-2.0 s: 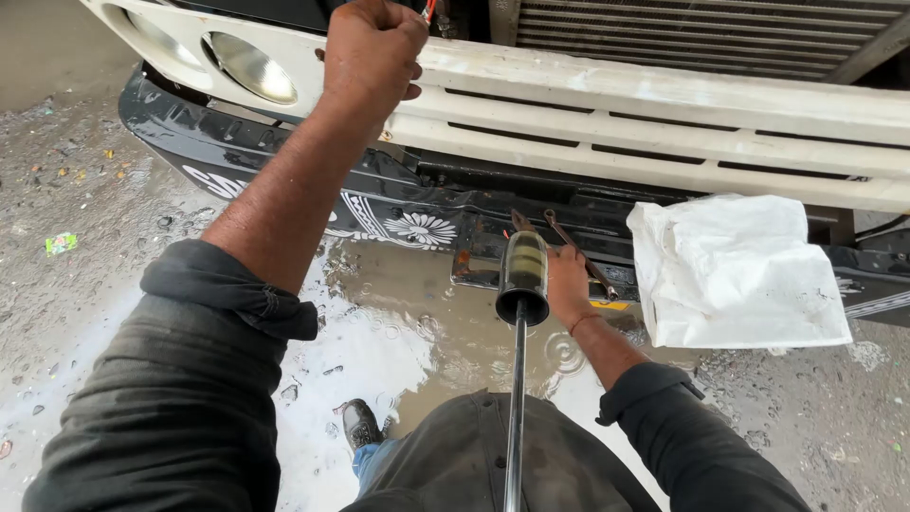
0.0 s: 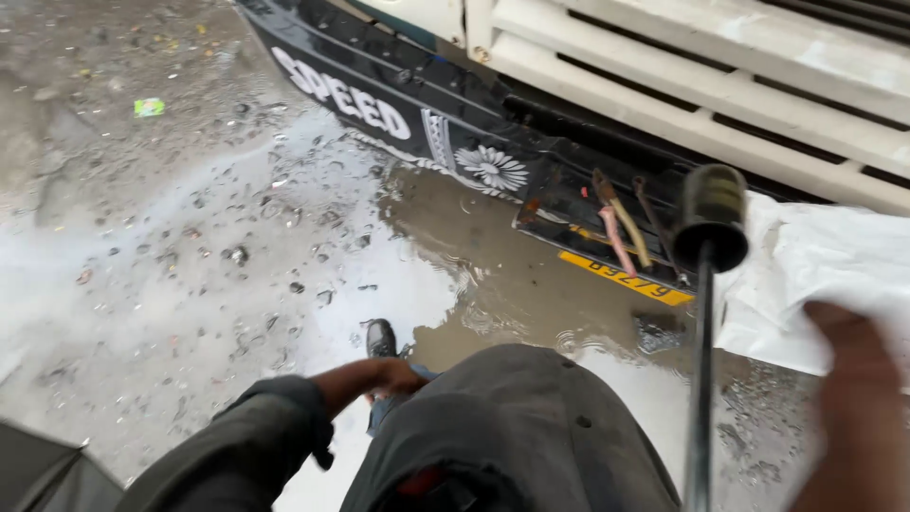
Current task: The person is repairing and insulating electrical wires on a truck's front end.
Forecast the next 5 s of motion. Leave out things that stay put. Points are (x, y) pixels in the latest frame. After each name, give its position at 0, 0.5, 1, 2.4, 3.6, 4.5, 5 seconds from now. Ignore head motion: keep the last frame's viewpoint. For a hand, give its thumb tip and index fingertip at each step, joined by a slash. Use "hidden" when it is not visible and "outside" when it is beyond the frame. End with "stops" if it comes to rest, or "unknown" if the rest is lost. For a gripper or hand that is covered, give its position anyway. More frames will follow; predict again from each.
black electrical tape roll with red core: hidden hidden (629, 335) (605, 143) (638, 18) (650, 52) (642, 65)
left hand: (432, 384)/(426, 382) (565, 420)/(557, 400) (448, 336)/(441, 334) (562, 333)/(580, 312) (640, 0)/outside (640, 105)/outside (630, 114)/outside

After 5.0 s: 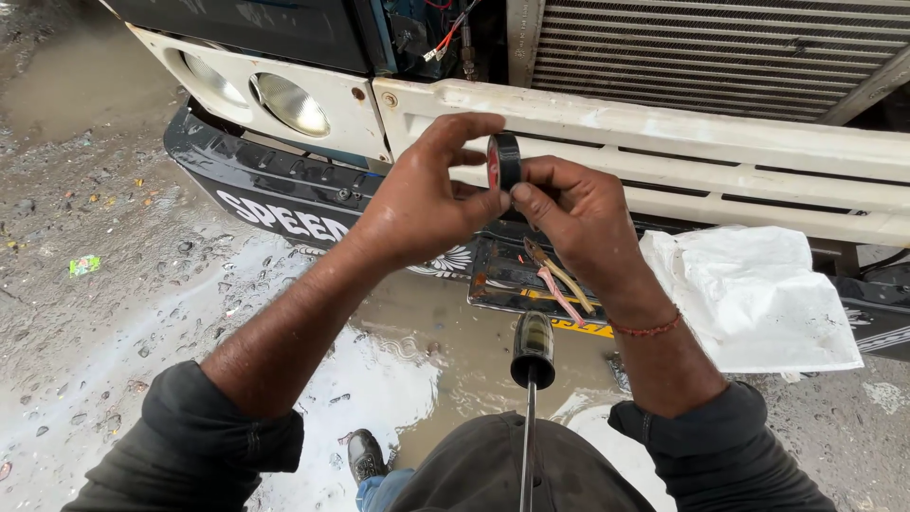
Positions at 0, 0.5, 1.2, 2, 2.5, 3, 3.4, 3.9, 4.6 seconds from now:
left hand: (504, 198)/(495, 122) (509, 196)/(496, 119) (515, 188)/(500, 119) (512, 193)/(506, 115) (513, 194)/(503, 119) (519, 198)/(515, 125) (521, 199)/(518, 130) (516, 199)/(506, 127) (519, 203)/(508, 135)
right hand: (516, 192)/(502, 182) (516, 193)/(501, 182) (524, 195)/(511, 178) (537, 193)/(517, 176) (530, 199)/(517, 182) (543, 183)/(522, 186) (540, 164)/(527, 194) (536, 190)/(513, 189) (549, 192)/(523, 186)

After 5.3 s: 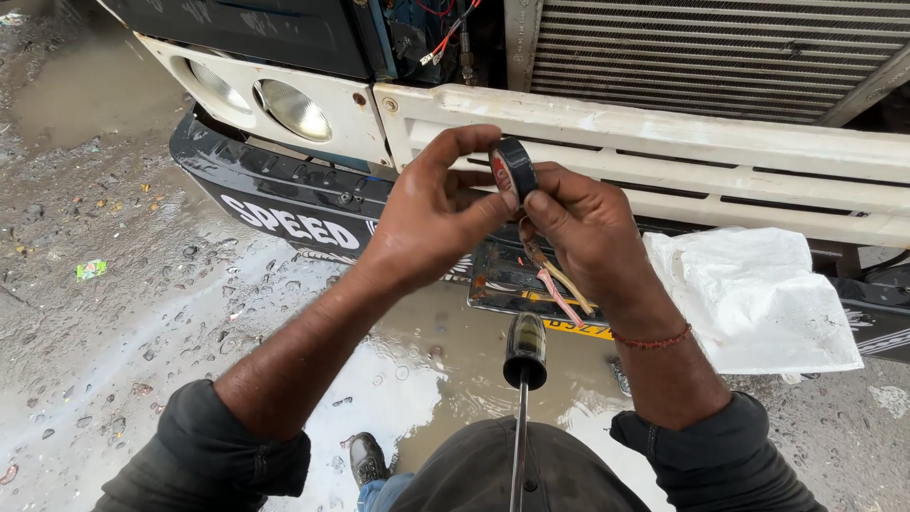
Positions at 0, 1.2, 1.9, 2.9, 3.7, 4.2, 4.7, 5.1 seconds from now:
black electrical tape roll with red core: (512, 171) (516, 184) (519, 194) (512, 213) (507, 214) stops
left hand: (514, 204)/(491, 141) (524, 210)/(489, 161) (509, 209)/(485, 180) (482, 212)/(485, 199) (490, 226)/(493, 215) (493, 230)/(486, 214) (484, 226)/(485, 210) (475, 224)/(477, 209)
right hand: (532, 199)/(508, 192) (548, 188)/(520, 193) (548, 201)/(530, 197) (518, 238)/(516, 220) (513, 237)/(513, 223) (512, 239)/(511, 229) stops

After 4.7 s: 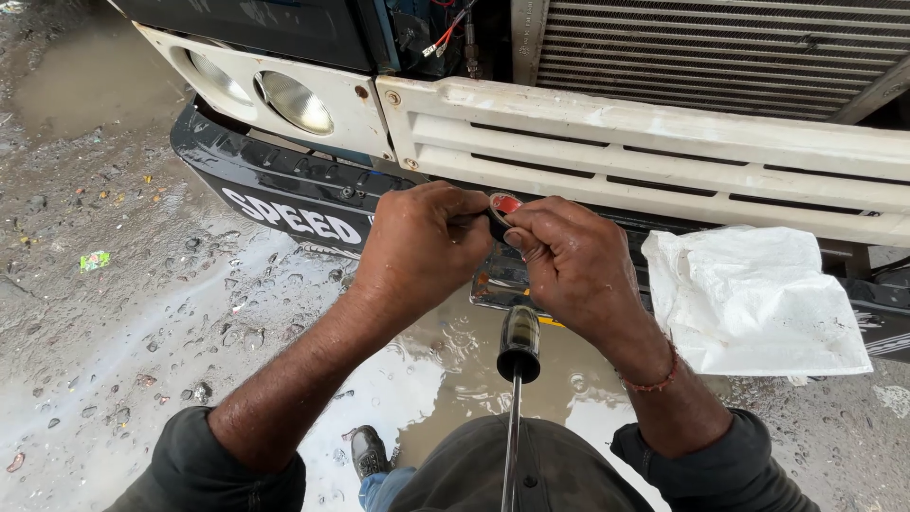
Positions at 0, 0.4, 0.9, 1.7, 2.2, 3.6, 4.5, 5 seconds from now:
black electrical tape roll with red core: (505, 213) (503, 215) (513, 200) (511, 200) (519, 195) (500, 194) (515, 160) (489, 108)
red and black wires with metal terminals: (449, 30) (449, 30) (449, 30) (449, 30) (449, 30) (449, 30) (457, 23) (474, 29)
left hand: (483, 221)/(485, 205) (474, 219)/(477, 204) (490, 217)/(489, 207) (487, 216)/(478, 213) (496, 216)/(492, 208) (474, 206)/(469, 195) (446, 51)/(424, 37) (451, 62)/(455, 71)
right hand: (510, 234)/(510, 222) (505, 237)/(505, 226) (506, 226)/(513, 213) (509, 227)/(512, 213) (506, 223)/(515, 209) (505, 212)/(507, 203) (534, 147)/(517, 161) (496, 100)/(482, 107)

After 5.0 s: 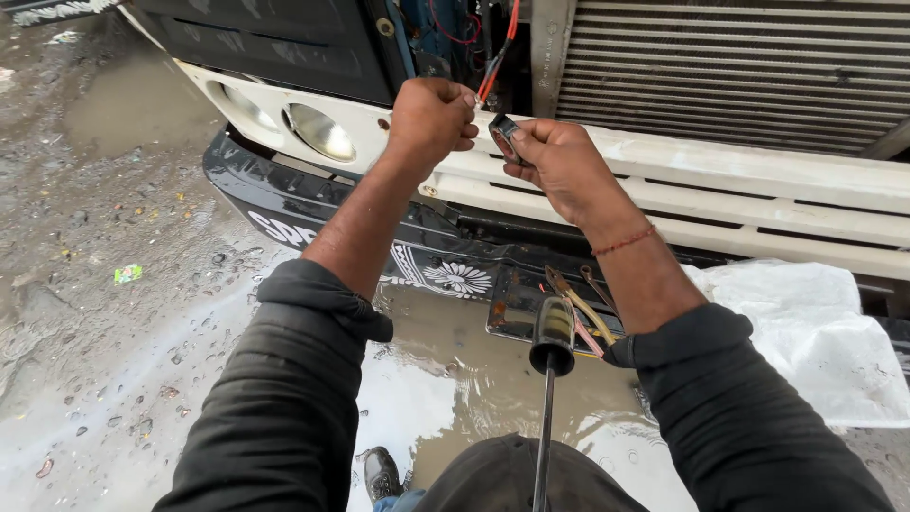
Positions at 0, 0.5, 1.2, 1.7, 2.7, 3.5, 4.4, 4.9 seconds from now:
black electrical tape roll with red core: (508, 139) (489, 122) (490, 125) (497, 123) (479, 116) (492, 121) (467, 77) (471, 64)
red and black wires with metal terminals: (493, 70) (488, 73) (491, 79) (492, 75) (476, 72) (484, 70) (478, 107) (482, 103)
left hand: (472, 96)/(476, 103) (467, 104)/(468, 102) (473, 107)/(475, 112) (471, 108)/(472, 120) (459, 108)/(463, 105) (463, 105)/(465, 121) (476, 110)/(483, 121) (488, 104)/(489, 122)
right hand: (515, 133)/(501, 138) (491, 113)/(485, 119) (493, 124)/(489, 132) (504, 99)/(498, 126) (483, 115)/(479, 125) (490, 96)/(488, 130) (470, 77)/(488, 86) (462, 72)/(491, 78)

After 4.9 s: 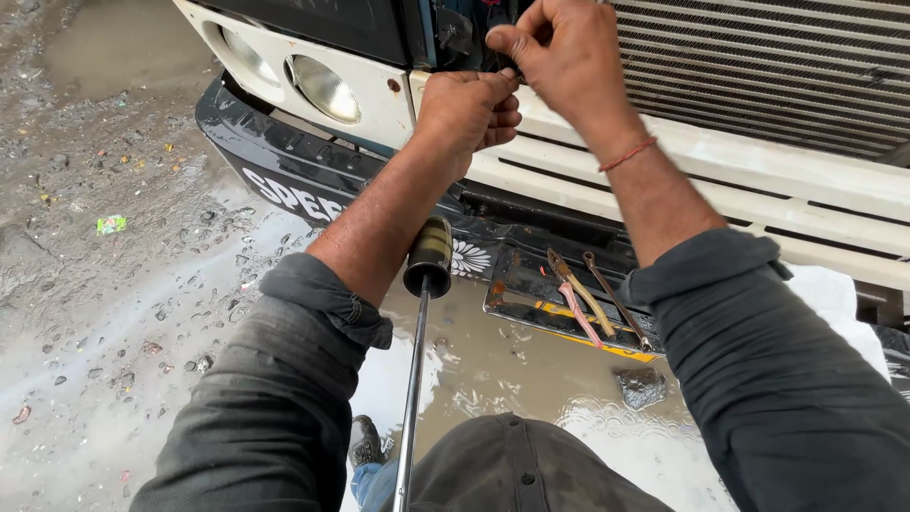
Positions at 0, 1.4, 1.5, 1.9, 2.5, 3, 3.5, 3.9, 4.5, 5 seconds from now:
black electrical tape roll with red core: (499, 24) (521, 51) (509, 38) (493, 49) (549, 78) (542, 68) (500, 32) (501, 58) (546, 79) (489, 51)
red and black wires with metal terminals: (513, 68) (529, 3) outside (526, 20) (533, 39) (524, 34) outside outside (535, 29) (534, 9)
left hand: (512, 72)/(511, 92) (511, 76)/(509, 87) (513, 77)/(510, 87) (515, 73)/(514, 94) (509, 75)/(504, 86) (503, 69)/(499, 73) (508, 74)/(503, 79) stops
right hand: (490, 32)/(519, 43) (538, 72)/(526, 59) (525, 67)/(516, 39) (511, 46)/(519, 43) (559, 67)/(556, 73) (538, 54)/(542, 64) (505, 48)/(509, 21) (510, 36)/(540, 35) (552, 60)/(549, 86) (501, 44)/(512, 46)

